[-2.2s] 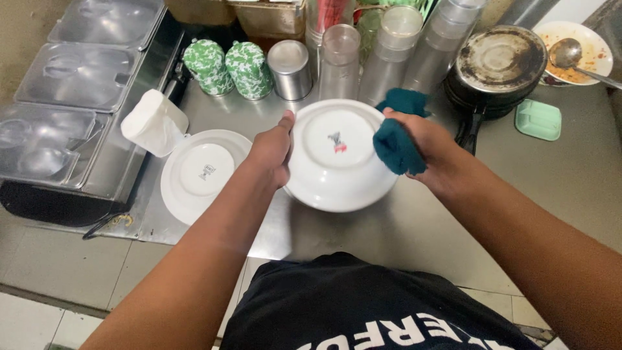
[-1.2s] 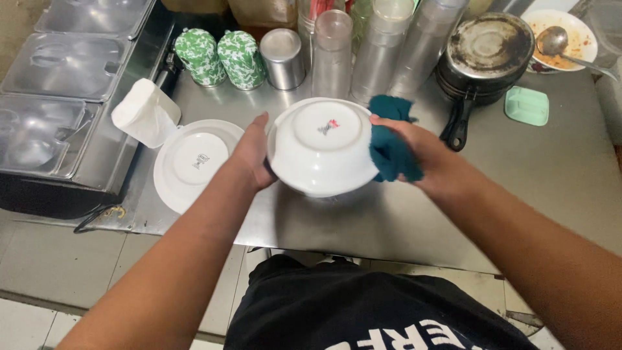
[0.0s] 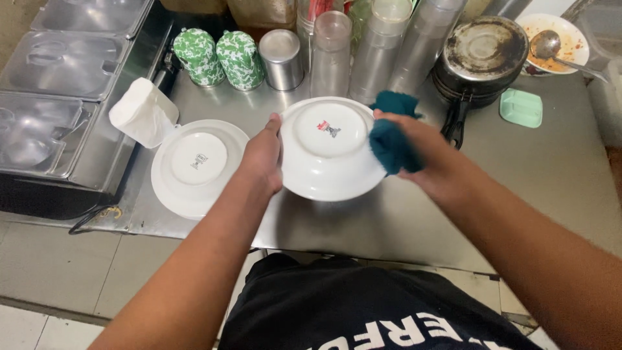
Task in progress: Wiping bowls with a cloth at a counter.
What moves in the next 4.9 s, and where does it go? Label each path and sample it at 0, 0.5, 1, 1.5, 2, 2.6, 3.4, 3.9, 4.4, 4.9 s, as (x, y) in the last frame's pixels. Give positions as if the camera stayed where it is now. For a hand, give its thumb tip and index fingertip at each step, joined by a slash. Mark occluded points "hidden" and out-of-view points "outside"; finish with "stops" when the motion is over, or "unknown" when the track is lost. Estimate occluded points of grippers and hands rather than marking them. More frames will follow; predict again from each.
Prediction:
white rooster bowl with red logo: (330, 149) (333, 161) (334, 159) (330, 147) (324, 137) (327, 140) (329, 142) (324, 144) (330, 140) (328, 129)
dark teal cloth: (394, 136) (398, 135) (401, 139) (389, 140) (381, 132) (381, 137) (388, 136) (376, 146) (390, 134) (383, 131)
left hand: (278, 115)/(302, 120) (292, 106)/(303, 126) (279, 100)/(315, 119) (278, 122)/(301, 119) (271, 121)/(292, 119) (273, 116)/(297, 116) (273, 128)/(295, 127) (273, 123)/(287, 128) (277, 104)/(293, 116) (275, 100)/(271, 120)
right hand: (381, 115)/(377, 114) (373, 112)/(370, 128) (378, 123)/(390, 135) (377, 113)/(364, 121) (377, 107)/(372, 112) (380, 113)/(368, 117) (376, 117)/(367, 126) (373, 123)/(364, 128) (384, 106)/(372, 116) (377, 98)/(368, 104)

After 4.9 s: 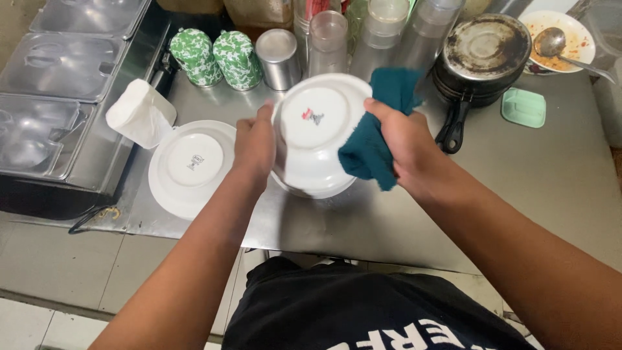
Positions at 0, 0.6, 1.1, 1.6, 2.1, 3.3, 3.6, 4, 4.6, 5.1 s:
white rooster bowl with red logo: (322, 131) (275, 117) (282, 136) (275, 145) (281, 146) (293, 144) (269, 137) (258, 132) (247, 132) (253, 122)
dark teal cloth: (377, 133) (306, 123) (288, 179) (312, 184) (321, 176) (305, 148) (305, 187) (276, 142) (266, 147) (241, 145)
left hand: (266, 102)/(265, 121) (221, 79)/(300, 91) (210, 100)/(261, 95) (209, 113)/(263, 102) (221, 107)/(284, 101) (232, 101)/(285, 96) (203, 97)/(261, 88) (203, 87)/(259, 84) (194, 94)/(243, 88) (201, 96)/(242, 92)
right hand: (371, 100)/(362, 105) (315, 144)/(313, 123) (250, 169)/(264, 164) (278, 170)/(306, 162) (288, 164)/(322, 145) (272, 140)/(299, 110) (268, 167)/(303, 162) (242, 129)/(283, 99) (226, 132)/(258, 117) (201, 111)/(227, 128)

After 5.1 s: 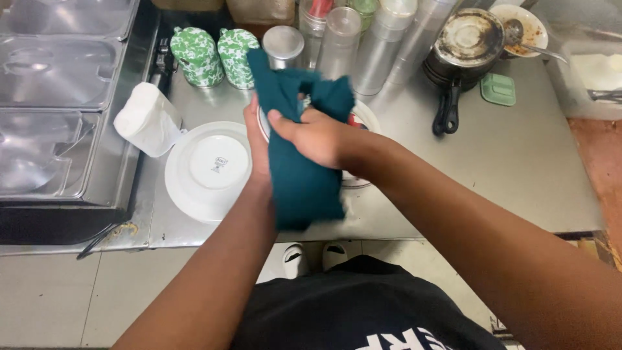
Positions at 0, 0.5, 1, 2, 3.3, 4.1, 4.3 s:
white rooster bowl with red logo: (301, 122) (277, 120) (281, 119) (292, 125) (289, 126) (284, 131) (288, 133)
dark teal cloth: (301, 146) (286, 160) (309, 164) (316, 147) (321, 170) (294, 169) (304, 130)
left hand: (249, 98)/(287, 92) (229, 94)/(263, 97) (222, 83)/(273, 74) (236, 84)/(289, 79) (239, 75)/(294, 84) (236, 89)/(269, 98) (239, 94)/(288, 90)
right hand: (271, 113)/(276, 129) (248, 131)/(273, 146) (270, 146)/(294, 160) (284, 129)/(314, 136) (289, 139)/(302, 167) (261, 156)/(272, 159) (282, 132)/(283, 133)

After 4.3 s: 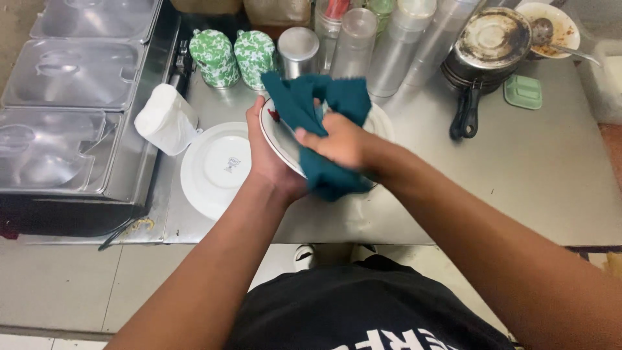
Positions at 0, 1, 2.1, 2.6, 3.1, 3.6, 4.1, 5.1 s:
white rooster bowl with red logo: (304, 135) (304, 126) (325, 131) (332, 130) (345, 132) (351, 149) (340, 150) (330, 144)
dark teal cloth: (321, 131) (314, 166) (353, 169) (379, 174) (405, 180) (396, 183) (385, 181) (356, 153)
left hand: (258, 96)/(306, 91) (260, 95)/(285, 101) (271, 92)/(313, 84) (278, 96)/(317, 86) (292, 101)/(338, 89) (300, 115)/(355, 100) (282, 116)/(340, 100) (276, 119)/(322, 106)
right hand: (298, 134)/(299, 134) (284, 136)/(289, 145) (320, 150)/(325, 146) (341, 147)/(337, 142) (368, 161)/(356, 150) (365, 172)/(355, 159) (358, 167)/(356, 158) (322, 149)/(328, 120)

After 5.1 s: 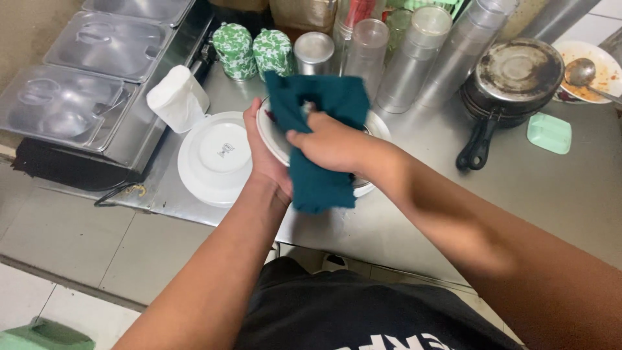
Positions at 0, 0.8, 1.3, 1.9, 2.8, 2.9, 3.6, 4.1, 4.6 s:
white rooster bowl with red logo: (304, 131) (305, 131) (291, 125) (298, 102) (322, 139) (319, 142) (340, 146) stops
dark teal cloth: (319, 139) (326, 126) (298, 165) (324, 125) (423, 182) (412, 192) (415, 184) stops
left hand: (253, 98)/(300, 94) (252, 95)/(309, 86) (258, 101)/(259, 99) (258, 89)/(306, 102) (267, 117)/(276, 127) (267, 119)/(279, 131) (294, 110)/(299, 127) (323, 115)/(301, 132) (322, 119)/(294, 133)
right hand: (289, 132)/(307, 109) (294, 122)/(317, 102) (264, 131)/(269, 137) (312, 104)/(318, 88) (429, 156)/(460, 142) (421, 173)/(448, 152) (387, 136)/(378, 143) (383, 136)/(380, 149) (381, 139)/(383, 152)

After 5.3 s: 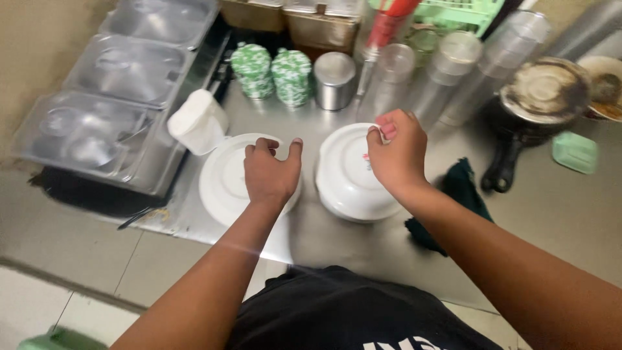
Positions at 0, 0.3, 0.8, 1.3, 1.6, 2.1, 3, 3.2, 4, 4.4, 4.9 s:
dark teal cloth: (451, 207) (451, 207) (451, 207) (451, 207) (451, 207) (448, 197) (437, 199) (439, 199) (514, 144) (399, 155) (401, 140)
white shallow bowl with grey logo: (249, 181) (249, 181) (244, 171) (236, 149) (290, 146) (353, 148) (364, 166) (359, 171) (385, 172) (393, 181) (397, 178)
left hand: (300, 143)/(274, 149) (241, 166)/(201, 158) (231, 177)/(206, 188) (213, 142)/(196, 158) (263, 138)/(259, 140) (325, 133)/(316, 130) (343, 148)/(332, 145) (338, 153)/(327, 150) (363, 153)/(347, 149) (378, 152)/(370, 141) (357, 125)/(365, 143)
right hand: (373, 128)/(379, 125) (283, 139)/(299, 117) (260, 158)/(293, 151) (257, 123)/(298, 110) (335, 98)/(338, 113) (440, 206)/(494, 189) (422, 209)/(474, 184) (429, 213)/(484, 182) (499, 150)/(498, 132) (378, 174)/(398, 128) (390, 155)/(408, 126)

